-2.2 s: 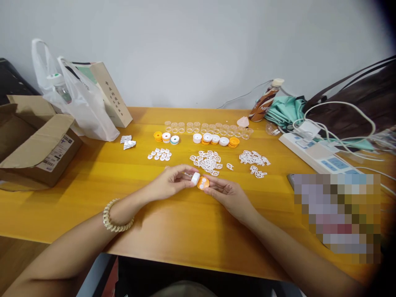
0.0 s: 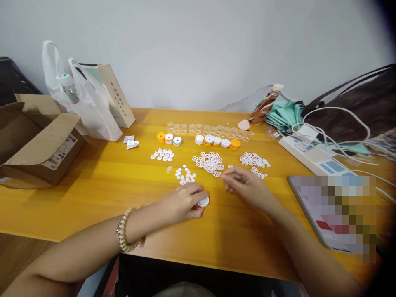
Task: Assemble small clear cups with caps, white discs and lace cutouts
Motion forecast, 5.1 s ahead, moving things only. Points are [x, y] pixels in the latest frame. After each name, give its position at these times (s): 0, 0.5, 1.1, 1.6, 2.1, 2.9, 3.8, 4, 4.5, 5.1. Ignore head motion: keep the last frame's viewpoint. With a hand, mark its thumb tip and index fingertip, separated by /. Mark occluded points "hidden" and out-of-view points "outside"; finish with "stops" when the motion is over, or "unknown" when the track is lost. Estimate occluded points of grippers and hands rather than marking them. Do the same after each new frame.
white lace cutout: hidden [262, 174] [245, 169] [216, 176] [209, 175] [206, 179] [205, 182] [206, 180] [205, 182] [208, 175]
white lace cutout: hidden hidden hidden [197, 161] [195, 164] [200, 177] [203, 180] [205, 177] [204, 180] [206, 174]
left hand: [201, 205]/[210, 199] [202, 204]/[209, 197] [195, 176]/[199, 170] [195, 160]/[198, 160] [193, 165]/[191, 166] [202, 181]/[208, 176] [205, 187]/[212, 176] [205, 181]/[206, 174] [206, 182]/[204, 178] [196, 172]/[201, 165]
right hand: [223, 177]/[222, 179] [257, 174]/[262, 172] [243, 169]/[245, 169] [219, 178]/[220, 175] [212, 171]/[213, 172] [209, 179]/[206, 177] [208, 182]/[208, 182] [209, 180]/[208, 180] [207, 181]/[208, 181] [213, 177]/[213, 174]

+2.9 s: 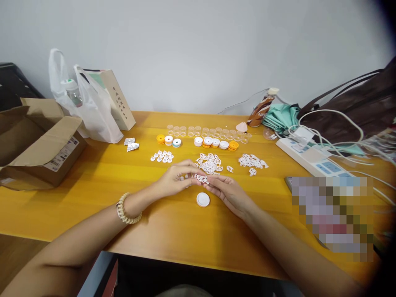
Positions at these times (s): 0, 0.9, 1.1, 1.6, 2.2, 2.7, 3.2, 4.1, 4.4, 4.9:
white lace cutout: [199, 177] [202, 181] [203, 178] [203, 180] [205, 174] [206, 172] [206, 173] [204, 177] stops
white lace cutout: hidden hidden hidden hidden hidden [198, 166] [194, 174] [200, 177] stops
left hand: [201, 181]/[207, 176] [203, 187]/[211, 177] [204, 181]/[205, 175] [204, 183]/[202, 179] [195, 173]/[200, 166] [194, 167]/[198, 167] [194, 174]/[192, 173] [202, 180]/[205, 174] stops
right hand: [207, 179]/[205, 178] [207, 182]/[206, 183] [208, 180]/[207, 180] [206, 182]/[207, 181] [212, 177]/[211, 174] [212, 176]/[212, 170] [212, 176]/[211, 171] [209, 181]/[208, 176] stops

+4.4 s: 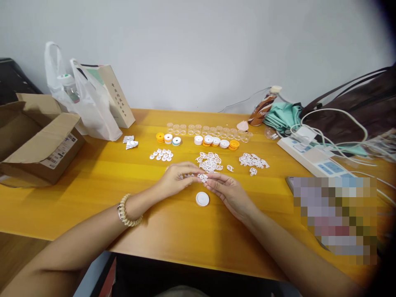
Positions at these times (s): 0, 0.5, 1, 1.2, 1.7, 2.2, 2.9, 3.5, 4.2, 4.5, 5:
round white cap: [202, 199] [202, 199] [202, 199] [202, 199] [202, 199] [203, 189] [204, 189] [204, 189] [204, 187] [204, 189] [206, 184]
left hand: [201, 179]/[206, 174] [202, 181]/[206, 174] [203, 181]/[207, 173] [202, 180]/[206, 172] [201, 177]/[201, 172] [201, 184]/[206, 178] [202, 186]/[208, 184] [204, 190]/[210, 185] [162, 150]/[165, 147] [161, 137]/[164, 133] [171, 129]/[173, 122]
right hand: [208, 181]/[208, 176] [207, 179]/[207, 178] [207, 179]/[206, 180] [206, 179]/[206, 181] [203, 198]/[207, 182] [202, 193]/[203, 186] [202, 193]/[201, 185] [202, 193]/[202, 187] [201, 194]/[201, 181] [202, 194]/[203, 187] [204, 192]/[206, 180]

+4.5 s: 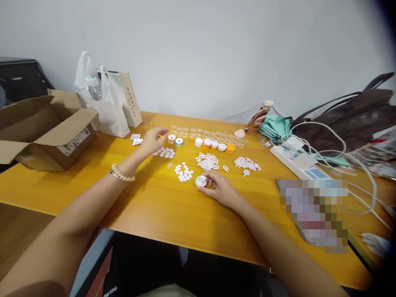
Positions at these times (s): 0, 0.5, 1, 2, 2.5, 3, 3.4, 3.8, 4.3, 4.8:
white lace cutout: [202, 179] [204, 171] [203, 171] hidden hidden [201, 173] stops
small clear cup: [174, 130] [178, 130] [196, 154] [198, 169] [199, 172] stops
left hand: [167, 135]/[169, 132] [175, 130]/[177, 124] [199, 160]/[200, 148] [202, 174]/[202, 165] [202, 175]/[199, 167] [201, 171]/[200, 165] [203, 173]/[194, 167] [198, 168]/[206, 161] [199, 170]/[205, 162] [199, 173]/[202, 166]
right hand: [199, 187]/[200, 181] [201, 183]/[203, 174] [201, 182]/[199, 173] [199, 185]/[196, 177] [198, 184]/[196, 176] [200, 184]/[197, 175] [199, 183]/[197, 175] [200, 182]/[198, 179] [200, 183]/[198, 177] [199, 185]/[197, 183]

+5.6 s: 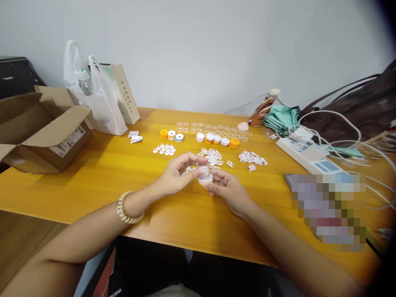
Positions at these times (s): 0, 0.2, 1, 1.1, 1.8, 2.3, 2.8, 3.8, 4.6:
orange cap base: hidden hidden hidden hidden [202, 187] [203, 187] [203, 186] hidden [209, 180]
left hand: [204, 171]/[205, 164] [204, 173]/[205, 165] [203, 173]/[201, 167] [203, 173]/[202, 166] [202, 171]/[206, 166] [205, 177]/[206, 162] [206, 172]/[208, 162] [203, 170]/[199, 164] [206, 172]/[194, 166]
right hand: [203, 184]/[201, 175] [204, 184]/[201, 174] [203, 185]/[199, 176] [203, 186]/[200, 179] [205, 184]/[204, 185] [201, 185]/[199, 178] [204, 183]/[201, 181] [203, 182]/[199, 174] [200, 183]/[200, 174]

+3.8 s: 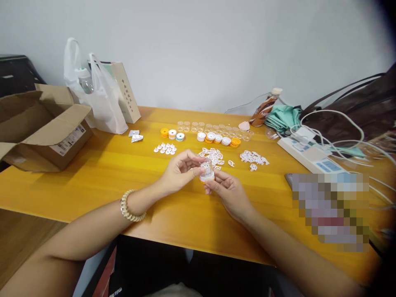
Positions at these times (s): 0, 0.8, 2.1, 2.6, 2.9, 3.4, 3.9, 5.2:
orange cap base: hidden [211, 180] hidden [202, 183] [206, 182] [212, 179] [207, 181] [205, 181]
round white cap: [207, 177] [206, 179] [211, 170] [205, 178] [204, 177] [209, 176] [207, 176] [206, 176]
small clear cup: [207, 168] [202, 171] [212, 162] [204, 169] [202, 169] [207, 167] stops
left hand: [205, 169]/[201, 163] [208, 171]/[195, 166] [207, 168]/[207, 154] [206, 169]/[213, 156] [207, 167]/[202, 160] [208, 169]/[199, 163] [203, 168]/[204, 159] [199, 158]/[207, 151]
right hand: [204, 181]/[201, 173] [202, 183]/[201, 174] [209, 174]/[207, 167] [203, 181]/[199, 172] [202, 181]/[199, 169] [204, 180]/[209, 174] [209, 176]/[204, 172] [206, 177]/[202, 168]

